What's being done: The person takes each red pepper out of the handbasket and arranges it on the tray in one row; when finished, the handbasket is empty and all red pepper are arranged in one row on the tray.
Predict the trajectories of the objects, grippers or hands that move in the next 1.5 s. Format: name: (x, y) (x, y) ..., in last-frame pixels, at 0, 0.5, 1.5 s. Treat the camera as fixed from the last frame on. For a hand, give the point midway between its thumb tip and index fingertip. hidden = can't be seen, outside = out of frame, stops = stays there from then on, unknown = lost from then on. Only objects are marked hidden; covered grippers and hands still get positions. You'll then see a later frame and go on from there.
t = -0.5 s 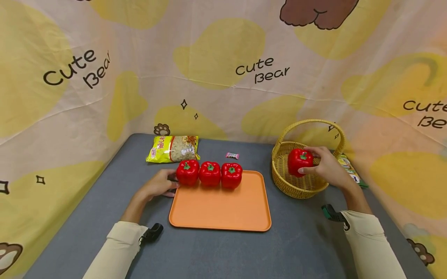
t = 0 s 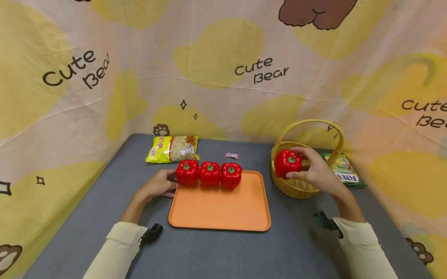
red bell pepper: (288, 164) (269, 174) (254, 177)
right hand: (287, 162) (268, 172) (251, 176)

